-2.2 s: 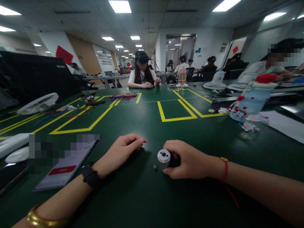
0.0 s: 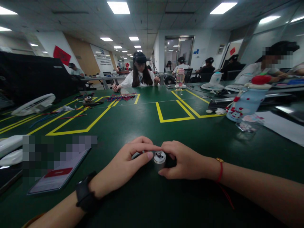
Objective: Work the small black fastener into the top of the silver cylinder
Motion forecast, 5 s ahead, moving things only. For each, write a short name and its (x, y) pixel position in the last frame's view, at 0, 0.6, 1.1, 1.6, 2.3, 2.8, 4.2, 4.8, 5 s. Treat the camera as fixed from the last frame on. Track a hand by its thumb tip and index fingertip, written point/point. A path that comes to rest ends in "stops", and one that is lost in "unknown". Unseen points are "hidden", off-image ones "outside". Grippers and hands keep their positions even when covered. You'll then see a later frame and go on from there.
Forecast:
small dark metal fastener: (159, 153) (159, 155) (159, 155) (159, 155) (158, 151) (152, 167) (152, 163) (160, 151) (159, 152)
left hand: (154, 152)/(163, 149) (149, 150)/(158, 155) (141, 138)/(145, 143) (144, 141)/(147, 145) (155, 150)/(157, 153) (152, 168)/(154, 168) (151, 161)/(152, 163) (155, 151)/(159, 152) (155, 151)/(160, 152)

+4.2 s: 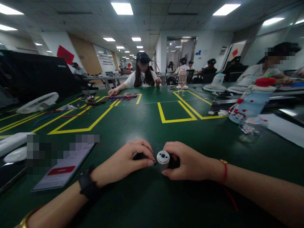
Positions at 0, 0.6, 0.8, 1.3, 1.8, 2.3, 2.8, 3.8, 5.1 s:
small dark metal fastener: (155, 163) (162, 152) (162, 152) (162, 153) (163, 155) (163, 155) (163, 154) (155, 167) (154, 168)
left hand: (153, 162)/(155, 163) (158, 151)/(162, 152) (158, 151)/(163, 152) (158, 152)/(165, 151) (151, 144)/(155, 147) (145, 139)/(148, 140) (160, 153)/(165, 152) (155, 166)/(156, 169) (145, 142)/(146, 141)

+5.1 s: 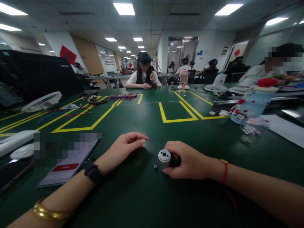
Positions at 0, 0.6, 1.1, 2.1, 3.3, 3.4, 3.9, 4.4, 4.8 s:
small dark metal fastener: (155, 167) (157, 163) (165, 151) (164, 154) (164, 154) (164, 154) (165, 153) (156, 153) (156, 166)
left hand: (147, 141)/(148, 140) (157, 164)/(157, 163) (161, 150)/(167, 150) (147, 137)/(149, 139) (147, 140)/(150, 140) (153, 148)/(155, 147) (162, 150)/(168, 152) (155, 150)/(156, 154) (156, 161)/(159, 162)

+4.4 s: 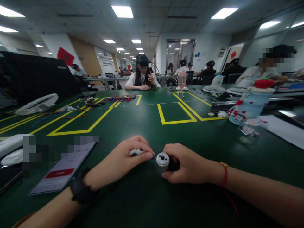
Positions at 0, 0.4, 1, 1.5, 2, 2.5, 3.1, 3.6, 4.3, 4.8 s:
small dark metal fastener: (154, 156) (155, 170) (154, 171) (154, 171) (154, 171) (156, 152) (162, 157) stops
left hand: (153, 154)/(155, 157) (155, 165)/(158, 166) (142, 139)/(143, 141) (144, 140)/(145, 142) (151, 172)/(154, 164) (154, 153)/(158, 152) (157, 157)/(168, 155) (147, 141)/(150, 143) (144, 141)/(147, 140) (144, 142)/(148, 141)

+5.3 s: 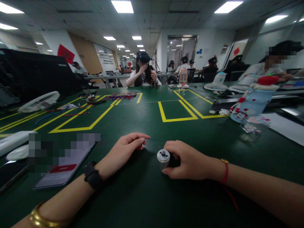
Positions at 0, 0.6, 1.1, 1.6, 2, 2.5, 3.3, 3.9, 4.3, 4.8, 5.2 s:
small dark metal fastener: (163, 153) (163, 153) (163, 153) (156, 150) (156, 165) (155, 166) (155, 166) (155, 166) (155, 166) (156, 166) (165, 150)
left hand: (146, 139)/(150, 137) (145, 140)/(151, 139) (160, 152)/(167, 149) (154, 149)/(157, 150) (157, 168)/(159, 166) (142, 135)/(145, 135) (142, 141)/(148, 137) (147, 145)/(151, 143) (148, 158)/(155, 152) (156, 168)/(157, 165) (163, 150)/(168, 147)

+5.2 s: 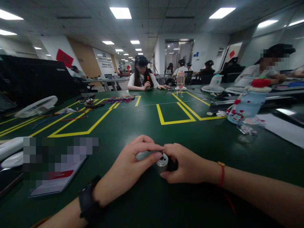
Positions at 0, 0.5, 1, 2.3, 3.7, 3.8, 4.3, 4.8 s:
small dark metal fastener: (162, 153) (161, 156) (161, 158) (161, 158) (153, 165) (153, 168) stops
left hand: (160, 154)/(165, 151) (158, 158)/(167, 155) (147, 152)/(156, 158) (139, 144)/(144, 142) (152, 166)/(155, 166) (153, 170)/(156, 169) (148, 152)/(154, 150) (136, 135)/(141, 135)

